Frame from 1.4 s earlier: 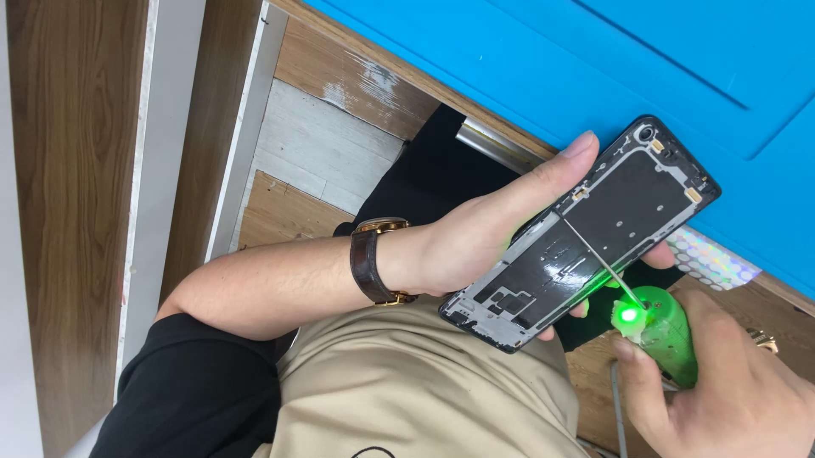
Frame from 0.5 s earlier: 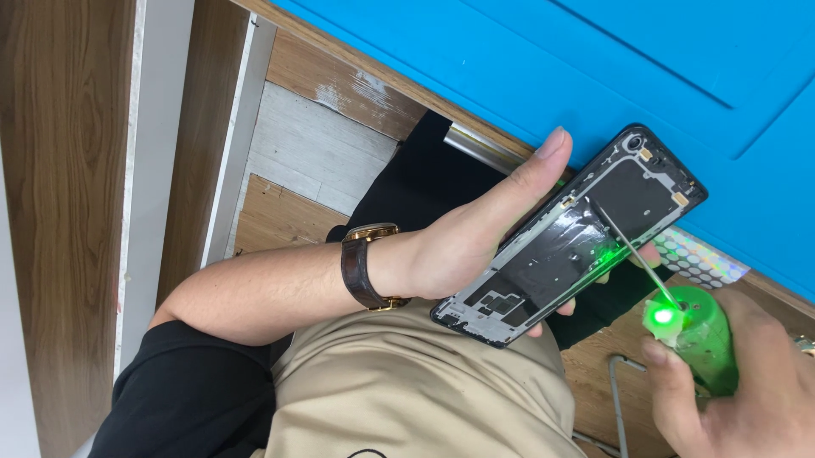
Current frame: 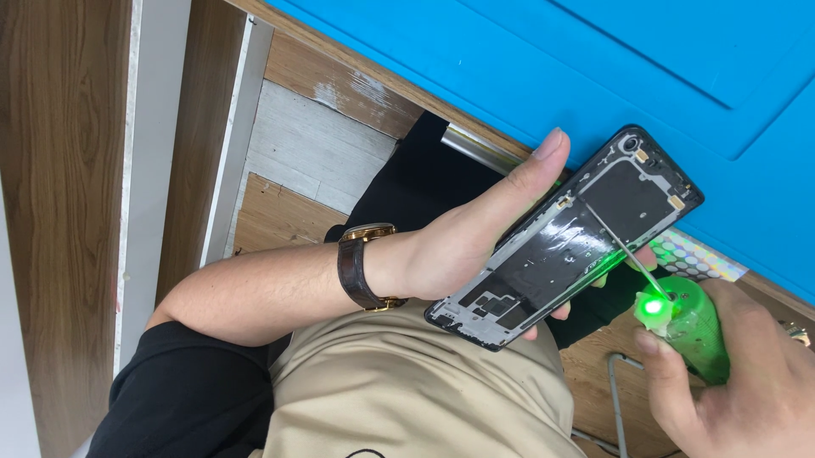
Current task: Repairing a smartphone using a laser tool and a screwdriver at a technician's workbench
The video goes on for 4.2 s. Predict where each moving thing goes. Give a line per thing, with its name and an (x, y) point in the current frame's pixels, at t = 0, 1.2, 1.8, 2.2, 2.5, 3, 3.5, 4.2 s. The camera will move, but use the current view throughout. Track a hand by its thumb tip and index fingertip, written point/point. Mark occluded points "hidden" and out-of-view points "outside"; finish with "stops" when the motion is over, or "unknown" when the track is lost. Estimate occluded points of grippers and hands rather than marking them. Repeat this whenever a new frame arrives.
green rotary tool with light and metal rod: (689, 326) (723, 332) (726, 335) (714, 330) (713, 331) (711, 328) (708, 330) (703, 326)
left hand: (555, 142)/(632, 266) (564, 146)/(610, 287) (581, 162)/(637, 270) (581, 166)/(626, 272) (581, 170)/(628, 271) (582, 169)/(635, 267) (582, 168)/(614, 279) (577, 170)/(625, 270)
right hand: (640, 333)/(702, 280) (675, 343)/(720, 275) (674, 349)/(717, 278) (663, 346)/(709, 285) (663, 345)/(708, 282) stops

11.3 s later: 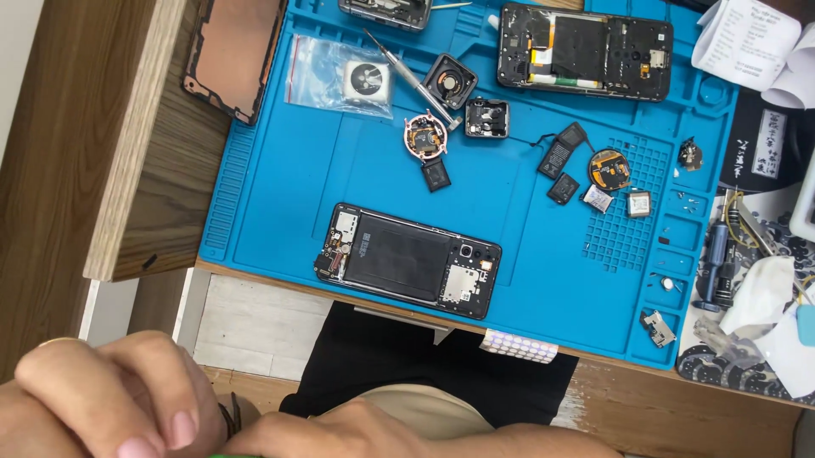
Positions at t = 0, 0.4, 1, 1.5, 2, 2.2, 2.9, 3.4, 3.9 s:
black smartphone chassis: (409, 261) (409, 261) (409, 261) (409, 261) (409, 261) (409, 261) (432, 305) (473, 319) (474, 319)
green rotary tool with light and metal rod: hidden hidden outside outside (563, 457) (557, 438) (587, 400) (583, 350) (588, 354)
left hand: outside (91, 422)/(129, 419) (442, 424)/(436, 405) (430, 400)/(448, 386) (454, 338)/(470, 237) (448, 357)/(454, 236) (352, 272)/(495, 270) (453, 260)/(524, 317) (460, 264)/(513, 342)
right hand: outside outside/(363, 453) outside/(436, 437) outside/(471, 452) outside/(534, 429) outside/(529, 410) (578, 410)/(567, 357) (556, 366)/(590, 312) (556, 372)/(592, 316)

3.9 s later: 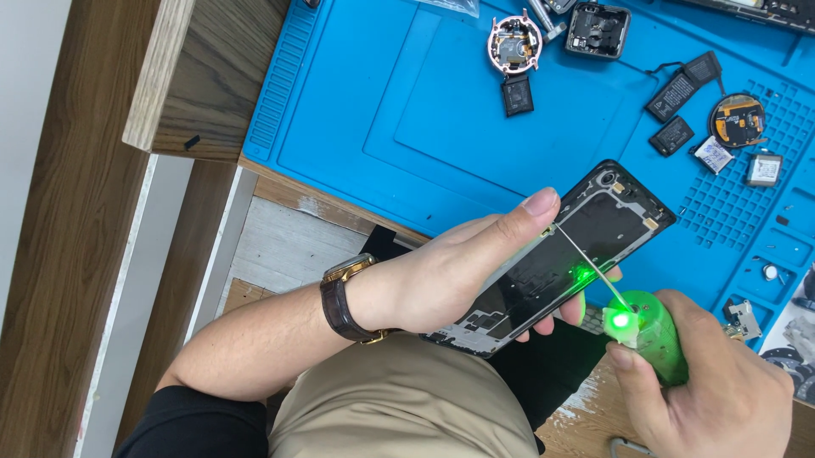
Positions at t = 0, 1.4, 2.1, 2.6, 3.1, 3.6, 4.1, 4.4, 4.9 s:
left hand: (549, 193)/(585, 300) (559, 198)/(585, 304) (560, 198)/(589, 293) (564, 202)/(592, 296) (561, 197)/(584, 310) (557, 194)/(580, 315) (562, 199)/(582, 312) (556, 192)/(583, 308) (561, 196)/(581, 312)

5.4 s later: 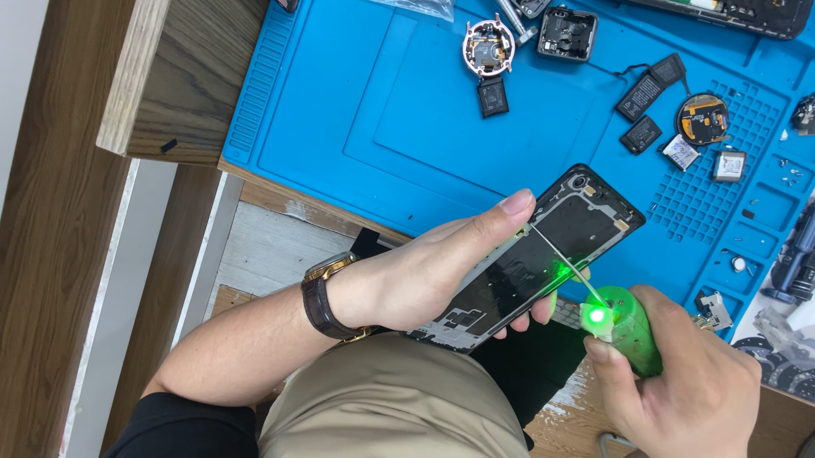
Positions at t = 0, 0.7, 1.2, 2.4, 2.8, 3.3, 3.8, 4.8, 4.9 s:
black smartphone chassis: (526, 261) (529, 262) (527, 262) (531, 266) (531, 269) (531, 267) (530, 266) (522, 277) (521, 274)
left hand: (527, 193)/(557, 299) (531, 198)/(560, 294) (530, 197)/(554, 300) (533, 206)/(553, 311) (537, 209)/(547, 323) (532, 207)/(553, 312) (531, 206)/(549, 312) (527, 204)/(544, 323) (527, 202)/(544, 321)

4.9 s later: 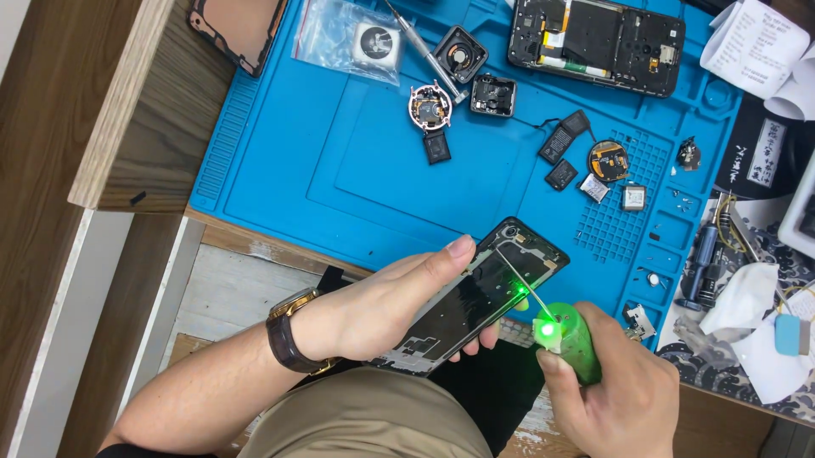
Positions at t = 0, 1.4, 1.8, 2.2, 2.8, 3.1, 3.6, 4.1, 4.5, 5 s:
left hand: (467, 235)/(493, 339) (471, 241)/(489, 339) (470, 240)/(490, 338) (470, 245)/(488, 338) (470, 247)/(488, 339) (471, 253)/(489, 341) stops

